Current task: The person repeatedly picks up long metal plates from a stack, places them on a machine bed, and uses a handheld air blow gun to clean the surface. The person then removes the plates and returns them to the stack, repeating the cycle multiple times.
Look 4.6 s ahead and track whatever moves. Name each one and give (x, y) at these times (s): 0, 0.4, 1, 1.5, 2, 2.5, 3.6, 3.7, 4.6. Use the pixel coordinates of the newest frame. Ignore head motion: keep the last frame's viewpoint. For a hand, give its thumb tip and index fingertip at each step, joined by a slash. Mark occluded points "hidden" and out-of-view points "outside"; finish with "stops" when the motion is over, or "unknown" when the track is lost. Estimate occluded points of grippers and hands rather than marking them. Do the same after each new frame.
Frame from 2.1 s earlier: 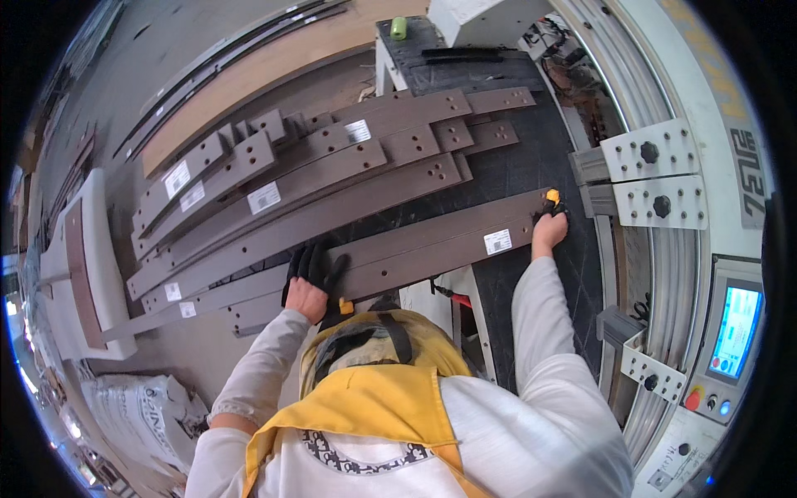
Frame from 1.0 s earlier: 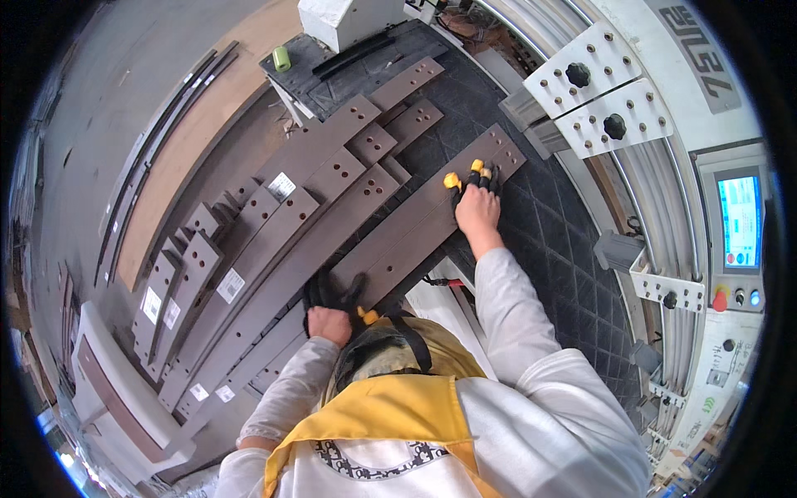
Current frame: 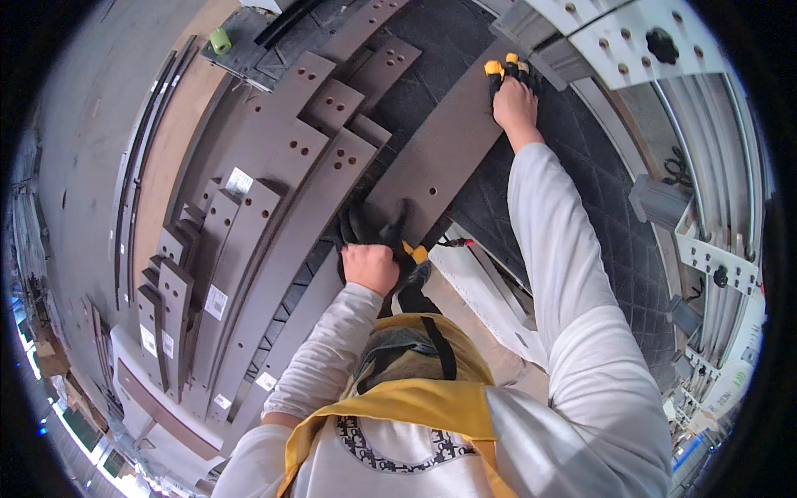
long narrow brown strip: (367, 218) (343, 203) (340, 153) (338, 157) (330, 175) (322, 214) (303, 256) stops
shorter brown drilled board: (436, 189) (415, 180) (392, 154) (396, 148) (398, 159) (412, 174) (425, 158) stops
red air blow gun with coiled hose: (466, 243) (466, 243) (466, 243) (466, 243) (466, 243) (466, 241) (434, 320) (415, 334) (348, 381)
left hand: (386, 261)/(381, 258) (376, 255)/(367, 251) (357, 223)/(354, 219) (358, 220)/(354, 217) (362, 239)/(356, 236) (367, 254)/(361, 247) (306, 376)/(278, 362) (298, 386)/(266, 379) (272, 408)/(263, 404)
right hand: (505, 87)/(506, 86) (475, 118)/(474, 119) (728, 350)/(738, 347) (736, 354)/(736, 351) (506, 328)/(503, 323) (480, 241)/(484, 240) (428, 343)/(428, 337) (407, 362)/(409, 353) (346, 415)/(348, 406)

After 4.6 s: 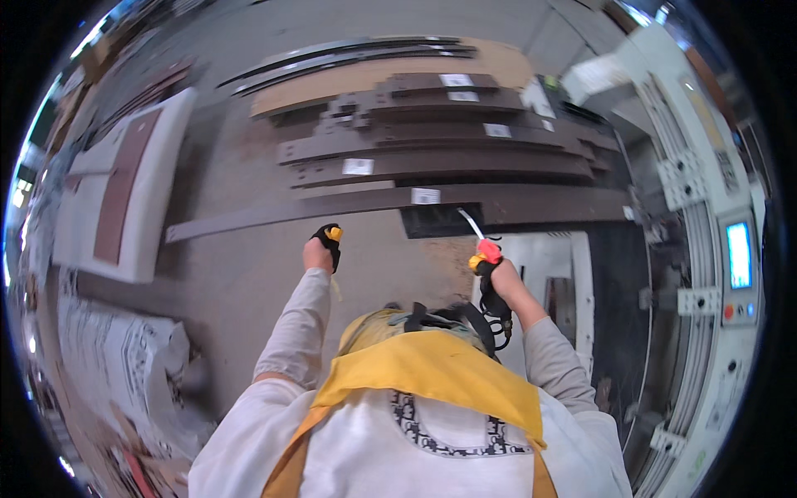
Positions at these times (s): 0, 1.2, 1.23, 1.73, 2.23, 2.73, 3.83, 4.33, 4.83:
red air blow gun with coiled hose: (488, 253) (611, 301) (612, 292) (609, 234) (608, 195) (616, 242) (660, 283) (653, 186) (633, 248)
left hand: (335, 238)/(333, 226) (497, 210)/(516, 196) (497, 210)/(516, 196) (493, 219)/(510, 202) (497, 220)/(503, 212) (498, 214)/(495, 211) (528, 215)/(541, 207) (538, 215)/(545, 207) (533, 216)/(550, 210)
right hand: (479, 264)/(477, 265) (607, 304)/(603, 301) (608, 291)/(604, 289) (595, 244)/(591, 239) (595, 209)/(594, 207) (602, 251)/(603, 252) (646, 288)/(643, 289) (643, 199)/(641, 201) (622, 260)/(620, 266)

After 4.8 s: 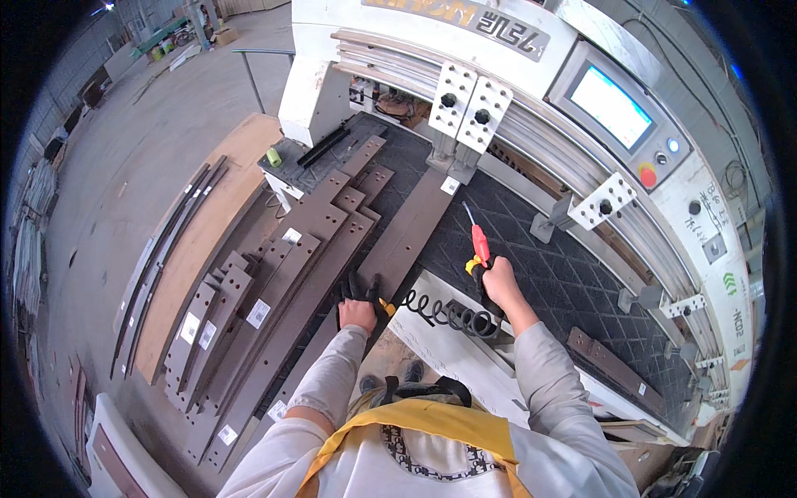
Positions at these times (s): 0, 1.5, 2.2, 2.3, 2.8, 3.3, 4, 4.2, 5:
long narrow brown strip: (349, 299) (322, 340) (306, 373) (297, 384) (280, 410) (290, 448) outside outside (130, 473)
shorter brown drilled board: (410, 248) (385, 293) (372, 305) (363, 317) (372, 311) (384, 313) (402, 322) (327, 319) (341, 304)
red air blow gun with coiled hose: (479, 243) (469, 352) (461, 313) stops
left hand: (370, 307)/(378, 283) (339, 363)/(339, 332) (342, 369)/(337, 368) (343, 358)/(337, 352) (262, 460)/(263, 448) (257, 493)/(258, 485) unknown
right hand: (479, 267)/(484, 269) (466, 362)/(467, 356) (409, 329)/(410, 326) (401, 319)/(399, 318) (399, 304)/(389, 300) (400, 313)/(387, 306) (411, 310)/(410, 310) (375, 310)/(374, 306) (334, 267)/(333, 262)

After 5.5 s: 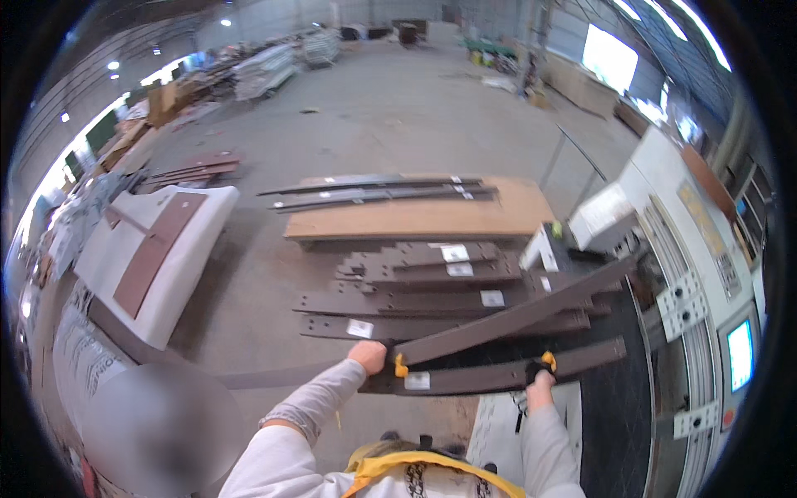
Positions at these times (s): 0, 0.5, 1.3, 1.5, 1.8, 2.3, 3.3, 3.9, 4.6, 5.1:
long narrow brown strip: (417, 351) (410, 364) (400, 374) (405, 374) (412, 366) (416, 364) (455, 363) (472, 364) (525, 359) (527, 359)
shorter brown drilled board: (511, 375) (506, 373) (492, 382) (489, 381) (492, 381) (501, 380) (513, 376) (523, 375) (559, 372) (561, 371)
left hand: (378, 357)/(376, 357) (374, 356)/(370, 357) (369, 370)/(364, 371) (374, 371)/(369, 373) (405, 376)/(408, 366) (464, 392)/(461, 390) (464, 383)/(473, 373) (481, 377)/(500, 362) (547, 367)/(565, 357) (547, 369)/(550, 365)
right hand: (538, 360)/(540, 356) (536, 372)/(539, 371) (582, 343)/(582, 342) (586, 346)/(587, 342) (583, 347)/(583, 345) (584, 353)/(585, 349) (600, 358)/(600, 359) (593, 362)/(595, 362) (615, 351)/(612, 354) (619, 347)/(617, 349)

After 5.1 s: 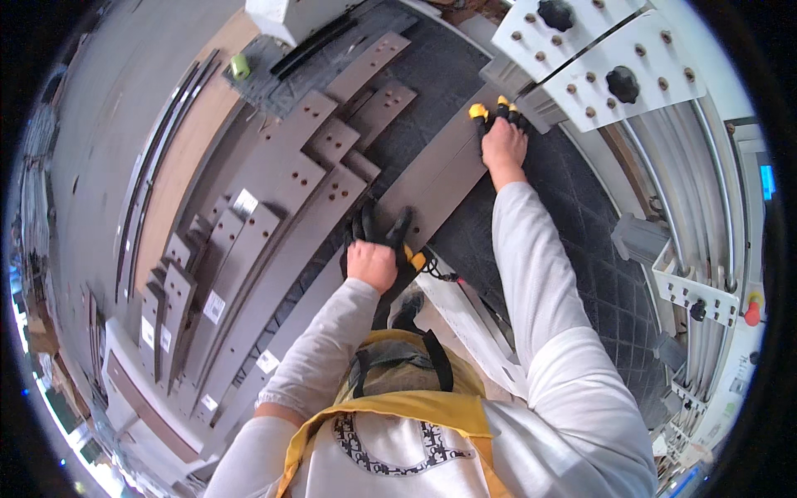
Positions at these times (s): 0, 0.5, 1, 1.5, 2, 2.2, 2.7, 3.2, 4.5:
long narrow brown strip: (361, 243) (343, 260) (353, 233) (365, 192) (352, 216) (351, 218) (301, 306) stops
shorter brown drilled board: (416, 232) (416, 218) (415, 208) (387, 186) (389, 197) (396, 198) (412, 202) stops
red air blow gun with coiled hose: (458, 280) (458, 280) (458, 280) (458, 280) (458, 280) (458, 280) (464, 270) (453, 331) (379, 360)
left hand: (384, 261)/(386, 251) (382, 254)/(377, 250) (376, 241)/(371, 238) (359, 212)/(356, 208) (362, 227)/(360, 224) (363, 237)/(360, 235) (384, 249)/(381, 245) (389, 241)/(385, 238) (257, 401)/(247, 393)
right hand: (495, 127)/(495, 128) (495, 119)/(497, 119) (447, 259)/(442, 257) (721, 385)/(724, 382) (637, 380)/(642, 372) (478, 337)/(480, 330) (458, 275)/(459, 273) (452, 324)/(441, 323) (376, 385)/(383, 378)

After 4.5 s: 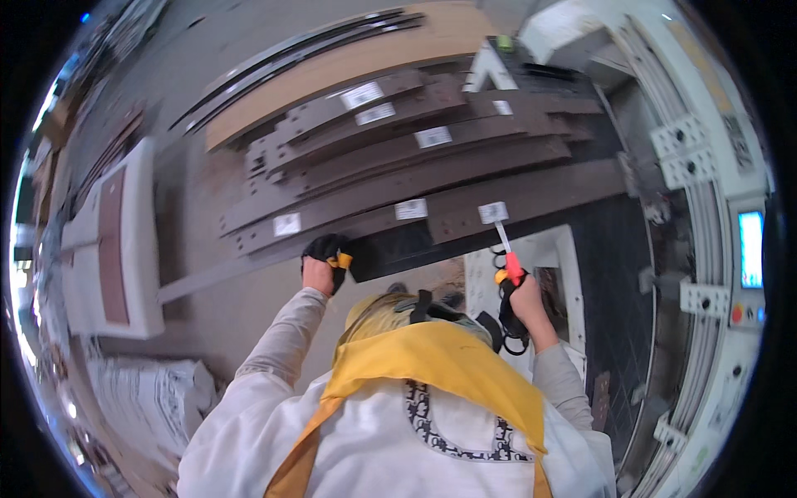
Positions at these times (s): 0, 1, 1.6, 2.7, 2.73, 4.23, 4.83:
red air blow gun with coiled hose: (513, 268) (585, 365) (578, 277) (564, 301) (566, 309) (604, 286) (589, 304)
left hand: (342, 258)/(345, 240) (470, 212)/(464, 212) (471, 216)/(465, 215) (469, 217)/(463, 214) (468, 215)/(462, 213) (471, 214)/(466, 214) (487, 209)/(481, 207)
right hand: (507, 283)/(509, 284) (576, 362)/(573, 358) (567, 295)/(563, 287) (555, 322)/(557, 318) (556, 329)/(557, 326) (592, 302)/(595, 298) (576, 323)/(584, 315)

